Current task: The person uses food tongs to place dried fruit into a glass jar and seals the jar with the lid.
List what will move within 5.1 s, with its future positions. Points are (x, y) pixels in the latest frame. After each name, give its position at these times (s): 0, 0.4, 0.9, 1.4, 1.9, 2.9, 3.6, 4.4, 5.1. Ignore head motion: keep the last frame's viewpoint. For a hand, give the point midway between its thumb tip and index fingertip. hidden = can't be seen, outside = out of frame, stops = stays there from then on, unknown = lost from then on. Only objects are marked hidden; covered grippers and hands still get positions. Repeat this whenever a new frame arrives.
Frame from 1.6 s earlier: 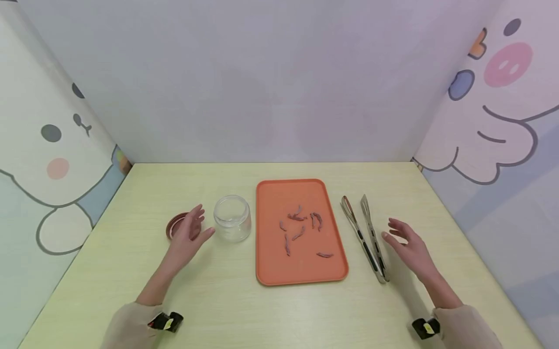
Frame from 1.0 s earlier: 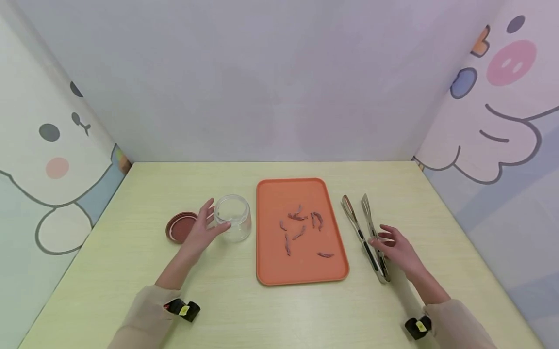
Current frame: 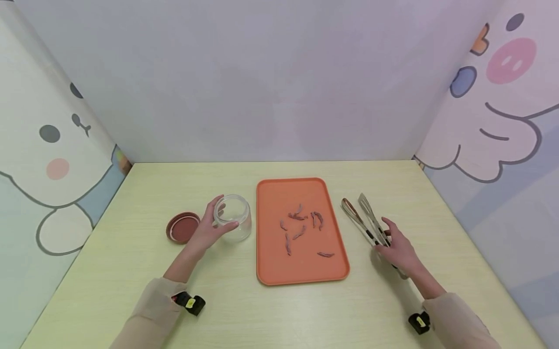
metal food tongs: (374, 231) (377, 224) (373, 219) (366, 237) (358, 249) (355, 252) (350, 226) (320, 193) (282, 191)
dried fruit strip: (326, 255) (326, 255) (326, 255) (326, 255) (326, 255) (325, 251) (320, 219) (289, 190) (250, 190)
right hand: (383, 234) (388, 233) (388, 232) (382, 245) (375, 256) (373, 260) (368, 236) (337, 201) (300, 197)

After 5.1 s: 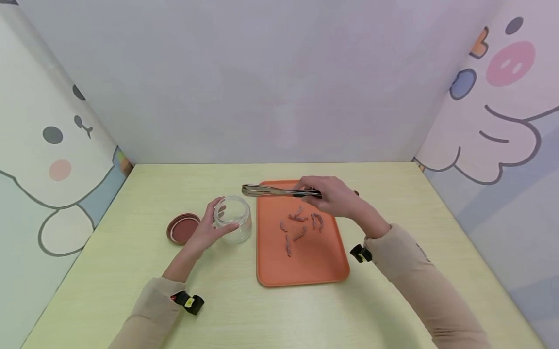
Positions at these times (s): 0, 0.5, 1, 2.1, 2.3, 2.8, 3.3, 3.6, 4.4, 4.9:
metal food tongs: (282, 192) (263, 196) (258, 201) (316, 191) (323, 198) (326, 224) (323, 243) (320, 248) (315, 250) (314, 252)
dried fruit strip: (251, 191) (233, 194) (229, 199) (235, 219) stops
right hand: (300, 198) (280, 201) (272, 206) (329, 199) (337, 208) (340, 235) (338, 254) (335, 259) (329, 261) (329, 261)

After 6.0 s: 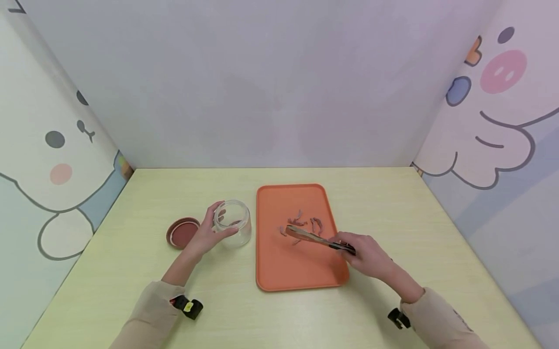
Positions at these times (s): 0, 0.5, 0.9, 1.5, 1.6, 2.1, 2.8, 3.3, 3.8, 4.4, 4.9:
metal food tongs: (321, 239) (327, 213) (314, 204) (284, 212) (280, 212) (265, 213) (296, 206) (309, 226) (309, 239) stops
dried fruit strip: (284, 230) (289, 202) (274, 193) (244, 205) (239, 205) (226, 211) (245, 231) stops
right hand: (337, 252) (342, 225) (330, 215) (298, 223) (293, 223) (279, 222) (310, 217) (322, 237) (322, 250) stops

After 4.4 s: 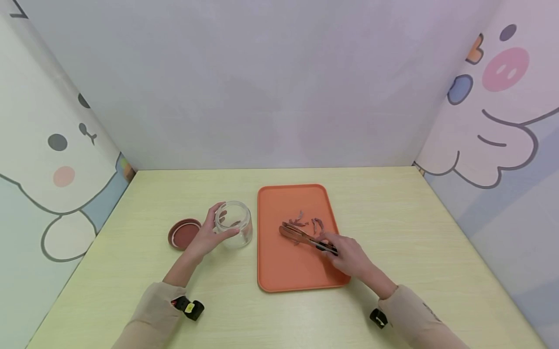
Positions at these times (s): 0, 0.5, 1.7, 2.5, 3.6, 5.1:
metal food tongs: (309, 240) (309, 241) (321, 221) (313, 204) (274, 215) (314, 200)
dried fruit strip: (284, 232) (284, 231) (294, 209) (285, 190) (242, 205) hidden
right hand: (321, 250) (321, 251) (334, 233) (328, 216) (288, 225) (327, 211)

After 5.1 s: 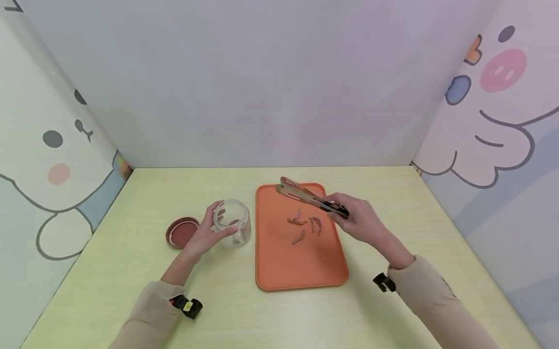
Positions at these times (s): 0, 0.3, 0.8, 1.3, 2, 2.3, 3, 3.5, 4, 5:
metal food tongs: (313, 199) (325, 211) (332, 235) (327, 238) (326, 238) (325, 239) (327, 227) (330, 209) (322, 195) (278, 207)
dried fruit strip: (300, 238) (300, 238) (300, 238) (300, 238) (298, 237) (297, 236) (298, 222) (300, 202) (291, 187) (244, 204)
right hand: (327, 210) (340, 221) (347, 241) (341, 245) (341, 248) (340, 248) (342, 239) (345, 219) (338, 205) (295, 213)

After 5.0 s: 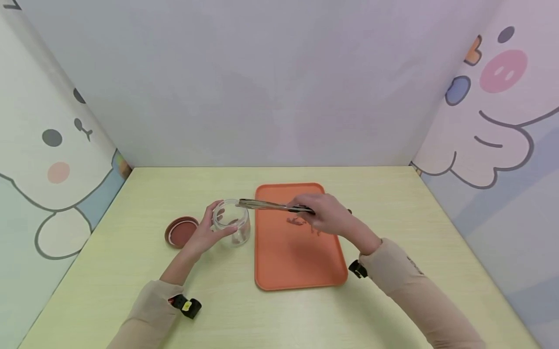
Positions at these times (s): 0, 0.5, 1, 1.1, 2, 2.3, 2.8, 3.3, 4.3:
metal food tongs: (277, 207) (261, 209) (266, 207) (270, 206) (315, 206) (319, 216) stops
dried fruit strip: (243, 204) (229, 207) hidden hidden hidden hidden hidden hidden hidden
right hand: (295, 213) (277, 216) (281, 217) (283, 216) (329, 216) (333, 225) stops

